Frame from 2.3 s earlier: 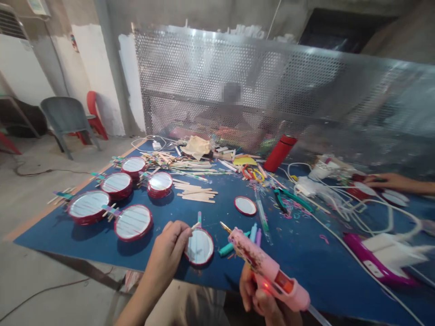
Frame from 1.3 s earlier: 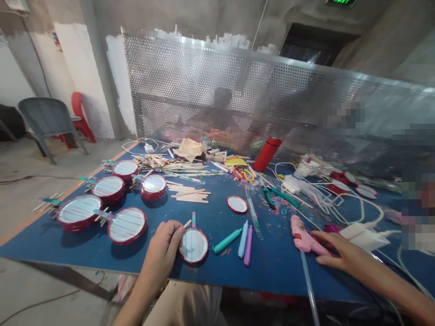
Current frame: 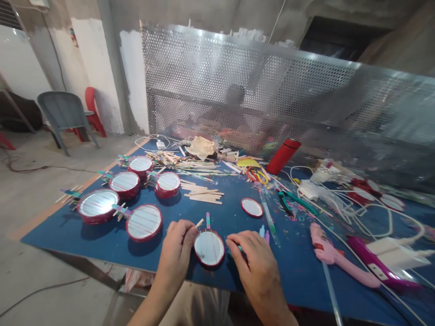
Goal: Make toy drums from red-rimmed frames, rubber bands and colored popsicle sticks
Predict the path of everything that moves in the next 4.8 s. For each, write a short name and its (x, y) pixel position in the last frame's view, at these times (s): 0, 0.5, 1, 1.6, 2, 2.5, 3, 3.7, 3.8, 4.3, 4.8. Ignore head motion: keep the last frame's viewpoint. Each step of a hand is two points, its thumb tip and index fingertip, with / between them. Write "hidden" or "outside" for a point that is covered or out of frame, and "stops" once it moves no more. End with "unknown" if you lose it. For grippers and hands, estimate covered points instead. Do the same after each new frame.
red-rimmed toy drum with colored stick handle: (209, 247) (205, 248) (230, 252) (224, 270) (223, 269) (222, 270) stops
short wooden stick: (200, 223) (199, 224) (205, 228) stops
right hand: (231, 240)/(228, 242) (198, 252)/(209, 221) (221, 252)/(231, 222) (223, 279)/(219, 242) (222, 278)/(218, 241) (222, 277)/(216, 242) (219, 278)/(215, 243) (217, 279)/(215, 243) stops

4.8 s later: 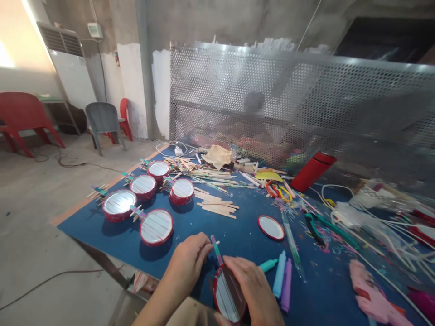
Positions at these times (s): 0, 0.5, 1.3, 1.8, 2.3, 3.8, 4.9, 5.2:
red-rimmed toy drum with colored stick handle: (229, 293) (229, 293) (230, 293) (234, 291) (259, 264) (181, 189) (183, 183) (183, 183)
round red-rimmed drum frame: (271, 227) (271, 227) (271, 227) (271, 227) (271, 227) hidden (267, 222) (254, 227)
left hand: (210, 241)/(206, 255) (211, 242)/(207, 255) (212, 242)/(209, 256) (206, 236)/(208, 251) (212, 249)/(209, 269) unknown
right hand: (225, 302)/(225, 260) (229, 304)/(225, 261) (228, 303)/(227, 259) (230, 301)/(232, 259) (253, 275)/(267, 240) (173, 200)/(166, 176) (263, 224)/(259, 213) (250, 229)/(246, 212)

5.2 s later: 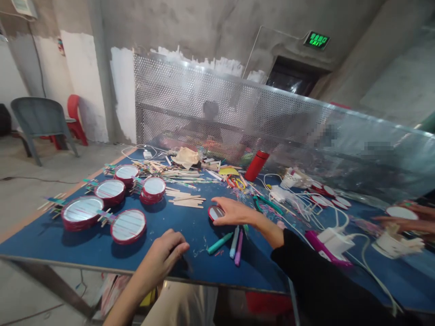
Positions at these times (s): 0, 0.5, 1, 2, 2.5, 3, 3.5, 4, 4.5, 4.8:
round red-rimmed drum frame: (217, 214) (208, 222) (208, 222) (214, 212) (202, 225) (197, 230) stops
left hand: (187, 240)/(182, 256) (192, 250)/(198, 257) (198, 246)/(203, 248) (186, 232)/(188, 231) (186, 233)/(189, 233) (194, 242)/(200, 235) (197, 241)/(198, 234) (202, 243)/(200, 238) (186, 232)/(192, 228) (197, 244)/(199, 240)
right hand: (214, 216)/(211, 204) (236, 227)/(245, 239) (232, 238)/(231, 242) (219, 207)/(220, 212) (208, 235)/(206, 237) (242, 218)/(240, 222) (305, 242)/(300, 243) (301, 255)/(296, 250) (238, 245)/(235, 250) (225, 239)/(222, 240)

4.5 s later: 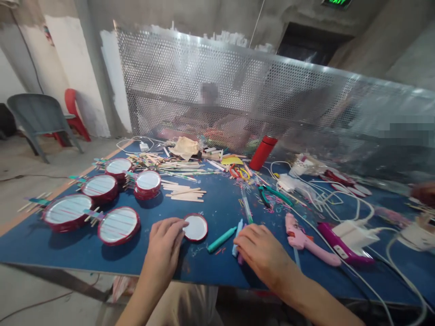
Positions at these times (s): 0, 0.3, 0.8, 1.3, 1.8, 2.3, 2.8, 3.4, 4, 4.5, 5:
round red-rimmed drum frame: (195, 227) (195, 228) (195, 228) (192, 226) (187, 243) (185, 244) (186, 268) (184, 281) (188, 264) (183, 253) (185, 253)
yellow rubber band: hidden hidden hidden hidden hidden hidden (196, 232) (186, 237) (189, 241) (182, 248) (178, 249)
left hand: (181, 230)/(189, 226) (194, 242)/(196, 238) (194, 242)/(197, 240) (181, 230)/(184, 220) (182, 228)/(188, 228) (182, 229)/(181, 232) (187, 242)/(189, 228) (189, 253)/(181, 252) (184, 238)/(177, 249) (179, 232)/(177, 233) (183, 243)/(183, 241)
right hand: (239, 242)/(237, 247) (225, 235)/(222, 236) (231, 223)/(225, 224) (191, 240)/(185, 204) (224, 201)/(225, 200) (235, 202)/(237, 197) (198, 238)/(203, 237) (187, 219)/(190, 226) (198, 242)/(200, 247) (187, 273)/(188, 283) (176, 255)/(176, 260)

